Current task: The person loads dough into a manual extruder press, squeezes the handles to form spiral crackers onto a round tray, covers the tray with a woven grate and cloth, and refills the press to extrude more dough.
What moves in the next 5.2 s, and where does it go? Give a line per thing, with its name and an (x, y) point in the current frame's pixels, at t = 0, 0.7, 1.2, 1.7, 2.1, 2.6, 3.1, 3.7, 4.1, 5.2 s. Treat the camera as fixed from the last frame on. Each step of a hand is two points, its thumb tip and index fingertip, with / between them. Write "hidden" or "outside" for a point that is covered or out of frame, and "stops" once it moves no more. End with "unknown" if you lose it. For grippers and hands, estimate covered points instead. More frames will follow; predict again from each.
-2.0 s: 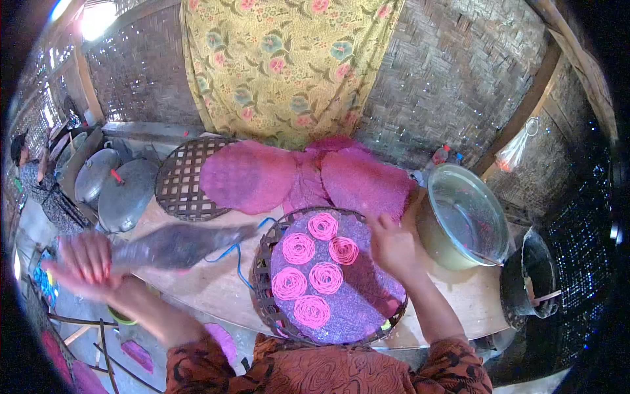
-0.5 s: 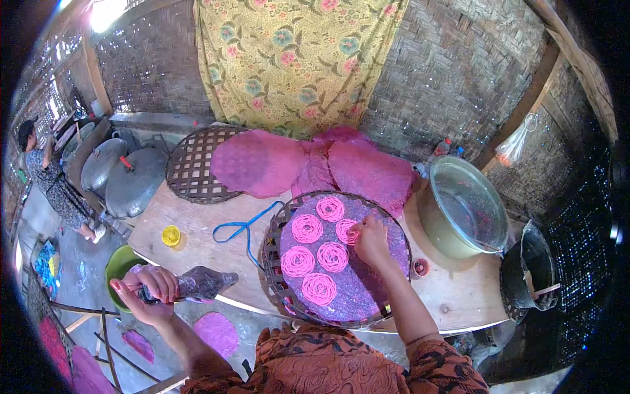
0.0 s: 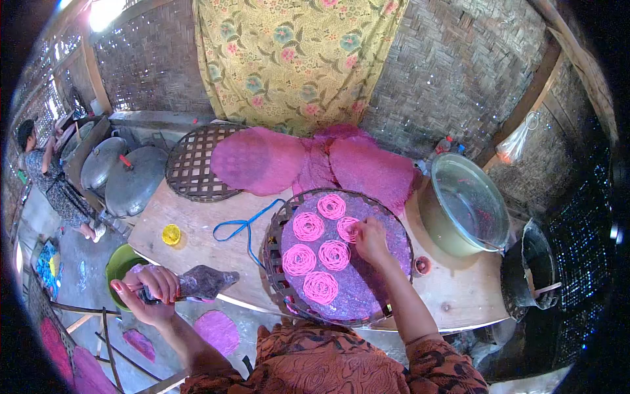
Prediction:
extruder press body with brass barrel and wooden handles: (189, 287) (184, 290) (204, 288) (202, 276) (231, 296) (241, 283) (498, 266) (466, 272) (495, 258) (481, 151)
wooden press plunger with crossbar handle: (202, 280) (199, 280) (213, 281) (215, 267) (239, 282) (251, 272) (503, 251) (452, 261) (546, 264) (488, 235)
left hand: (110, 282)/(154, 299) (138, 284)/(159, 267) (171, 274)/(186, 260) (134, 240)/(157, 244) (166, 282)/(186, 279) (188, 253)/(206, 255) (478, 237)/(492, 253) (479, 287)/(478, 268) (497, 283)/(495, 269) (485, 154)/(480, 157)
right hand: (358, 233)/(353, 229) (417, 247)/(417, 245) (434, 282)/(428, 284) (436, 281)/(430, 285) (437, 283)/(432, 287) (439, 284)/(433, 288) (464, 275)/(465, 249) (492, 234)/(481, 248) (535, 280)/(556, 255) (485, 241)/(484, 239)

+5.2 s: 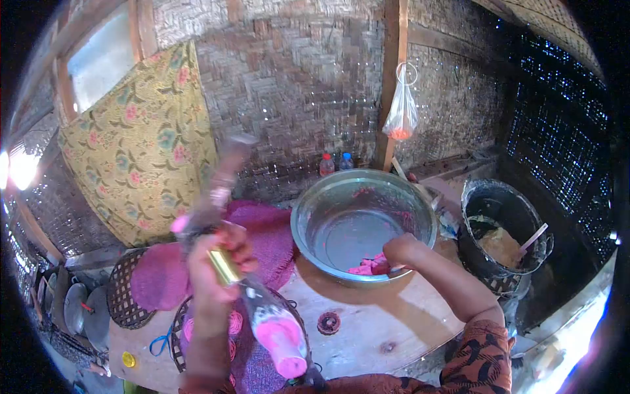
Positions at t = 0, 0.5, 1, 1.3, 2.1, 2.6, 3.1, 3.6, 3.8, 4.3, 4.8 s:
extruder press body with brass barrel and wooden handles: (212, 236) (304, 228) (303, 231) (300, 232) (302, 230) (301, 230) (301, 231) (302, 232) (300, 233) (163, 221) (105, 345)
wooden press plunger with crossbar handle: (278, 335) (326, 300) (325, 292) (320, 296) (324, 294) (323, 293) (321, 292) (323, 298) (322, 306) (225, 331) hidden
dough-coated spatula: (384, 264) (400, 225) (374, 251) (381, 249) (395, 230) (399, 251) (392, 236) (376, 254) (364, 262) (400, 225) (394, 237)
lump of pink dough: (369, 267) (369, 267) (354, 264) (357, 266) (360, 255) (361, 259) (355, 252) (354, 262) (350, 267) (364, 233) (354, 254)
left hand: (218, 238)/(222, 241) (311, 227)/(309, 235) (309, 226)/(308, 236) (307, 229)/(307, 237) (306, 228)/(306, 237) (306, 228)/(307, 236) (305, 229)/(306, 236) (305, 229)/(306, 239) (307, 230)/(306, 240) (177, 212)/(186, 216) (119, 345)/(105, 335)
right hand: (393, 267)/(394, 261) (418, 221)/(420, 221) (391, 247)/(391, 249) (403, 245)/(394, 246) (416, 223)/(415, 225) (418, 239)/(421, 240) (418, 229)/(406, 233) (385, 257)/(386, 255) (373, 259)/(374, 259) (430, 228)/(417, 221) (426, 243)/(416, 229)

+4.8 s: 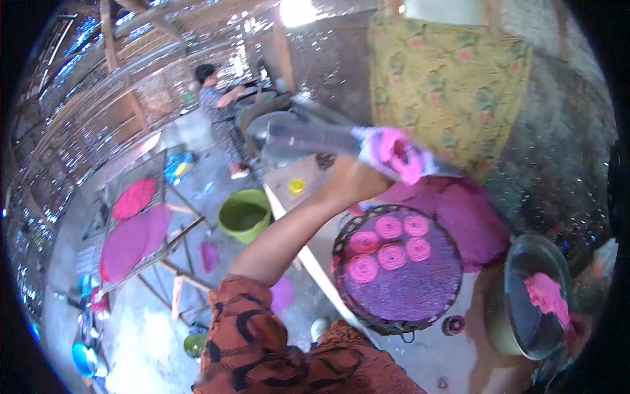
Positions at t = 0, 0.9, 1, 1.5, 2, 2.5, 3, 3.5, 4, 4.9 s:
extruder press body with brass barrel and wooden handles: (384, 158) (514, 241) (531, 235) (588, 203) (575, 230) (576, 251) (571, 255) (565, 263) (558, 266) (568, 247)
wooden press plunger with crossbar handle: (295, 153) (457, 207) (472, 204) (543, 251) (523, 221) (532, 228) (532, 226) (532, 221) (524, 215) (529, 207)
dough-coated spatula: (559, 310) (553, 276) (562, 276) (597, 289) (591, 282) (594, 287) (591, 287) (589, 282) (585, 281) (593, 263)
lump of pink dough: (543, 293) (538, 250) (552, 247) (601, 212) (597, 226) (587, 266) (584, 270) (580, 268) (574, 271) (581, 241)
left hand: (397, 170)/(398, 154) (522, 249)/(529, 221) (536, 241)/(548, 220) (594, 229)/(600, 210) (581, 240)/(583, 230) (575, 272)/(583, 259) (574, 274)/(578, 259) (572, 269)/(575, 252) (567, 251)/(574, 241) (578, 216)/(584, 208)
right hand: (563, 333)/(568, 319) (554, 301)/(558, 286) (564, 311)/(571, 292) unknown

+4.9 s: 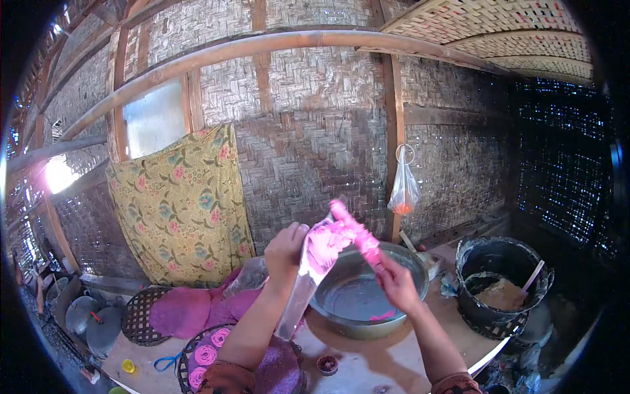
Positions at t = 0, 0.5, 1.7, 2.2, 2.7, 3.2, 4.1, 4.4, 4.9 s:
extruder press body with brass barrel and wooden handles: (315, 261) (279, 246) (216, 365) (244, 371) (202, 382) (202, 385) (243, 319) (281, 312) (330, 317)
wooden press plunger with crossbar handle: (251, 274) (229, 275) (283, 341) (238, 345) (190, 348) (187, 349) (214, 294) (253, 282) (306, 274)
dough-coated spatula: (360, 236) (344, 270) (395, 306) stops
lump of pink dough: (326, 243) (283, 239) (221, 361) (249, 369) hidden hidden hidden hidden hidden
left hand: (303, 236)/(303, 226) (276, 238)/(272, 228) (220, 371)/(218, 361) (274, 381)/(276, 366) (215, 381)/(212, 373) (215, 382)/(216, 382) (243, 309)/(241, 324) (285, 303)/(276, 318) (335, 303)/(326, 316)
right hand: (380, 268)/(376, 251) (372, 290)/(362, 281) (286, 348)/(279, 339) (254, 374)/(246, 328) (356, 336)/(329, 339) (332, 347)/(313, 347) (273, 353)/(269, 333) (300, 347)/(304, 329) (335, 347)/(348, 332)

